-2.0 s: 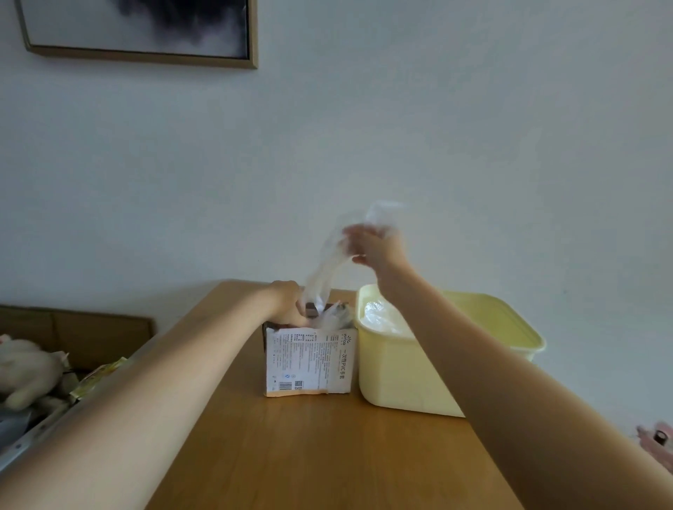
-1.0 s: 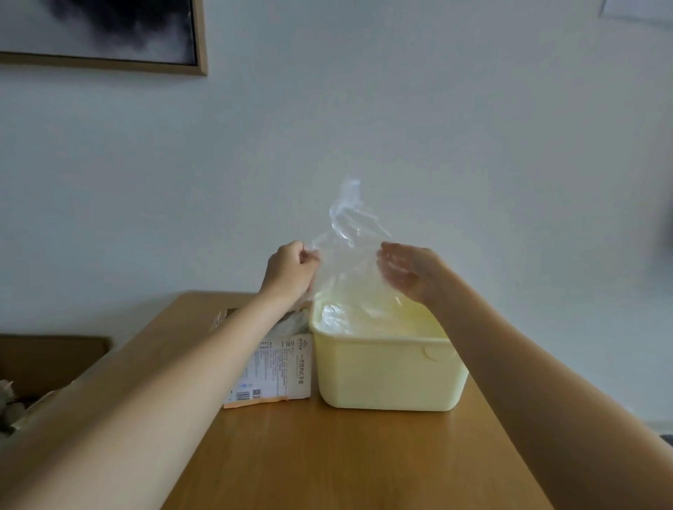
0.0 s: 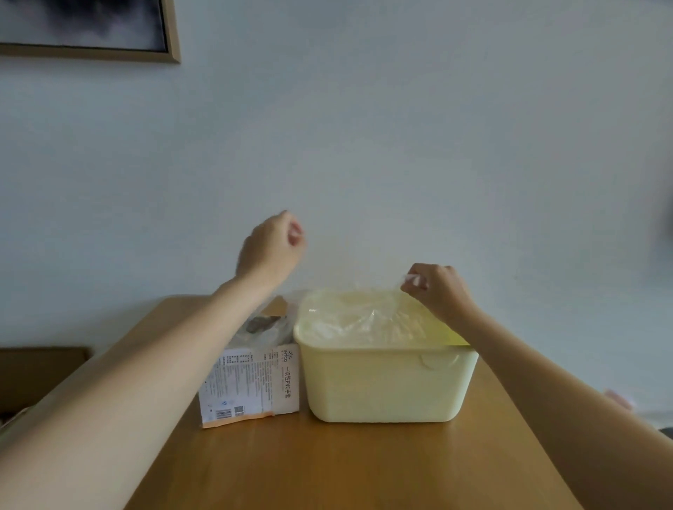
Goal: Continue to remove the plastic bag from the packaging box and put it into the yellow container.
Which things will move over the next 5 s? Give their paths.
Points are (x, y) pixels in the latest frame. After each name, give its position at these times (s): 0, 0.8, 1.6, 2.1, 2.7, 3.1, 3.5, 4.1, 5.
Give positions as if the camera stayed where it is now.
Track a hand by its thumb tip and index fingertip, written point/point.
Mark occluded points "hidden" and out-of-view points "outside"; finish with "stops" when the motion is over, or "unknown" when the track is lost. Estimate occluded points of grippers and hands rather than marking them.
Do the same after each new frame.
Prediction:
clear plastic glove-shaped bag: (352, 294) (380, 320) (292, 342) (292, 342) (292, 342) hidden hidden hidden hidden
clear plastic glove-shaped bag: hidden (236, 320) (256, 304) (262, 299) (298, 276) (308, 268) (343, 284) (349, 282) (365, 322)
left hand: (297, 234)/(299, 231) (347, 343)/(339, 335) (251, 289)/(250, 278) (246, 324)/(236, 331) (237, 296)/(242, 303) (261, 246)/(267, 268) (337, 279)/(342, 269) (336, 270)/(319, 282) (346, 343)/(362, 309)
right hand: (407, 283)/(409, 288) (387, 334)/(404, 331) (275, 298)/(257, 276) (285, 256)/(281, 259) (375, 236)/(355, 232) (365, 235)/(375, 222) (327, 242)/(319, 253) (373, 219)/(357, 228) (387, 319)/(376, 296)

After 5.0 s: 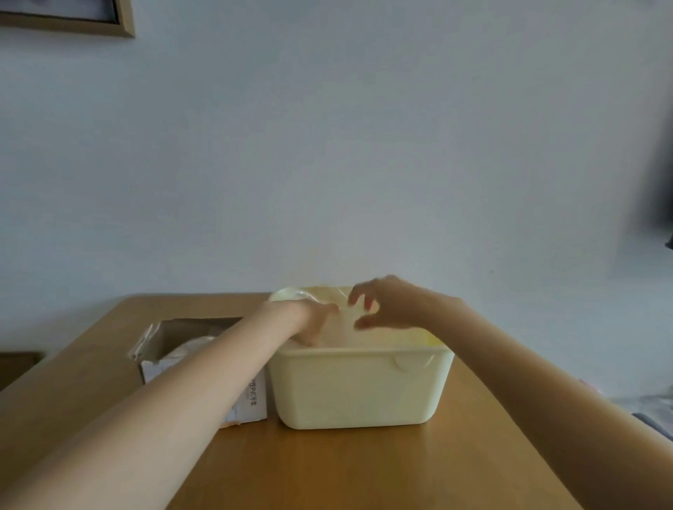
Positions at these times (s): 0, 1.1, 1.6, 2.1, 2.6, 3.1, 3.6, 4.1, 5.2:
clear plastic glove-shaped bag: (339, 321) (296, 331) hidden hidden hidden hidden hidden hidden hidden
clear plastic glove-shaped bag: hidden (222, 340) (223, 329) (195, 331) (213, 311) (289, 273) (299, 301) (306, 274) (346, 323)
left hand: (318, 343)/(336, 307) (208, 330)/(219, 326) (218, 327)/(220, 325) (201, 303)/(196, 311) (206, 314)/(202, 297) (196, 259)/(200, 250) (276, 253)/(273, 260) (278, 218)/(262, 230) (315, 346)/(333, 330)
right hand: (360, 317)/(349, 293) (225, 328)/(228, 322) (228, 298)/(235, 308) (212, 320)/(212, 341) (207, 273)/(199, 291) (277, 227)/(267, 221) (297, 275)/(296, 272) (336, 213)/(337, 238) (362, 342)/(358, 322)

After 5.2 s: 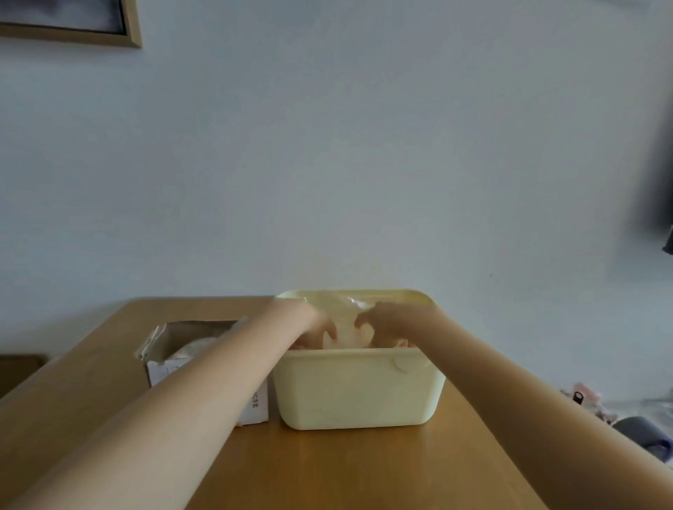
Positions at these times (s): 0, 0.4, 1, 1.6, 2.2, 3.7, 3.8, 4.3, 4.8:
clear plastic glove-shaped bag: hidden hidden (211, 343) (225, 317) (183, 329) (201, 288) (197, 279) (175, 286) (195, 271)
left hand: (316, 348)/(334, 332) (311, 335)/(328, 317) (207, 324)/(219, 324) (210, 325)/(221, 318) (182, 298)/(198, 273) (199, 257)/(189, 253) (181, 253)/(167, 255) (143, 242)/(133, 259) (157, 248)/(146, 261)
right hand: (362, 344)/(359, 325) (369, 353)/(370, 334) (233, 342)/(247, 323) (242, 281)/(235, 298) (206, 344)/(217, 351) (218, 276)/(222, 256) (222, 264)/(233, 245) (189, 297)/(200, 296) (179, 343)/(194, 339)

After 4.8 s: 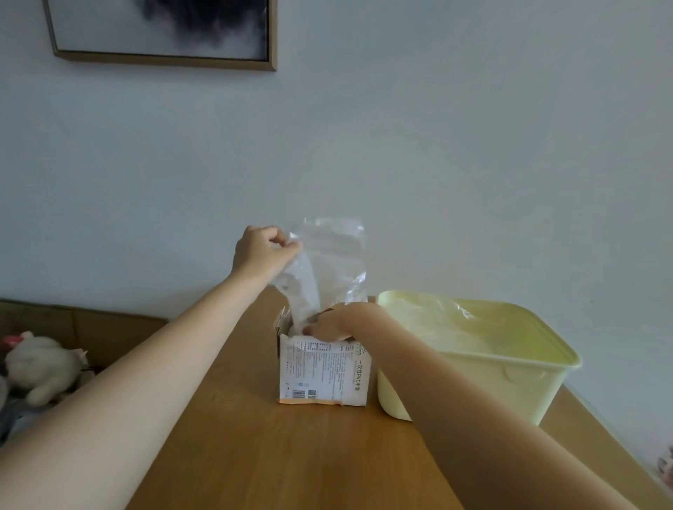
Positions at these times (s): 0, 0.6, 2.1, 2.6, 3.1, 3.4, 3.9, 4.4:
clear plastic glove-shaped bag: (324, 263) (332, 244) (418, 282) (455, 320) (446, 325) (437, 328) (428, 322) (428, 322)
left hand: (294, 241)/(288, 251) (310, 218)/(294, 215) (380, 244)/(374, 252) (448, 344)/(447, 305) (420, 346)/(430, 325) (415, 350)/(423, 347) (376, 298)/(388, 301) (353, 310)/(339, 304)
right hand: (304, 323)/(309, 322) (379, 216)/(368, 238) (457, 232)/(452, 233) (507, 294)/(501, 294) (463, 354)/(454, 316) (457, 346)/(481, 351) (414, 294)/(410, 286) (356, 306)/(338, 279)

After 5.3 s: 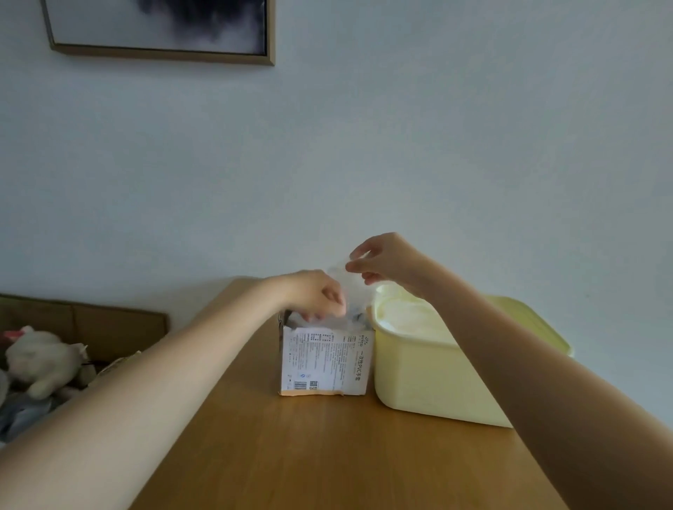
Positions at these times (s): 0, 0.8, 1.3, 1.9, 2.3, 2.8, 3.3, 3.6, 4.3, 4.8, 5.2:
clear plastic glove-shaped bag: (349, 286) (393, 246) (412, 214) (393, 226) (395, 234) (389, 248) (394, 274) (420, 301) (452, 320) (427, 316) (427, 316)
clear plastic glove-shaped bag: hidden hidden hidden hidden hidden hidden hidden hidden (310, 311) (310, 311) (335, 309)
left hand: (343, 310)/(343, 312) (334, 311)/(327, 321) (404, 228)/(401, 234) (394, 238)/(386, 239) (387, 237)/(378, 246) (384, 239)/(386, 242) (324, 252)/(333, 245) (414, 247)/(424, 235) (407, 343)/(411, 344) (413, 332)/(411, 329) (347, 303)/(348, 292)
right hand: (346, 270)/(350, 264) (449, 208)/(443, 200) (448, 158)/(459, 157) (434, 238)/(434, 244) (459, 245)/(462, 250) (426, 246)/(430, 248) (460, 279)/(464, 278) (466, 302)/(460, 278) (475, 356)/(450, 330) (478, 355)/(458, 337) (370, 295)/(368, 284)

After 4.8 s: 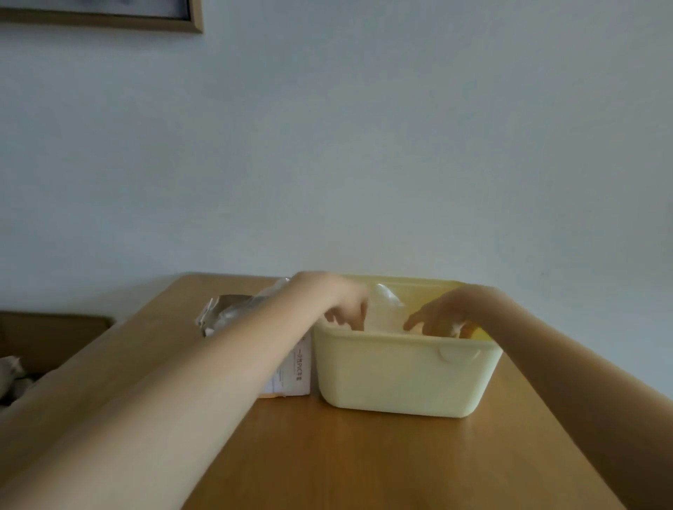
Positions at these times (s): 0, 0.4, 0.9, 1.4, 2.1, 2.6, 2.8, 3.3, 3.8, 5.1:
clear plastic glove-shaped bag: (247, 307) (278, 304) (268, 276) (295, 262) (285, 240) (249, 207) (261, 215) (308, 196) (341, 237) (371, 252)
left hand: (358, 324)/(359, 320) (284, 297)/(287, 284) (270, 240)/(262, 235) (277, 302)/(256, 305) (267, 262)/(262, 281) (221, 222)/(238, 229) (238, 233)/(255, 237) (301, 228)/(287, 224) (355, 224)/(355, 233) (351, 222)/(368, 167)
right hand: (426, 344)/(409, 325) (306, 288)/(307, 275) (277, 236)/(271, 239) (329, 222)/(323, 214) (279, 264)/(280, 245) (213, 319)/(248, 339) (195, 319)/(223, 315) (272, 204)/(279, 224) (338, 246)/(326, 241) (353, 211)/(358, 218)

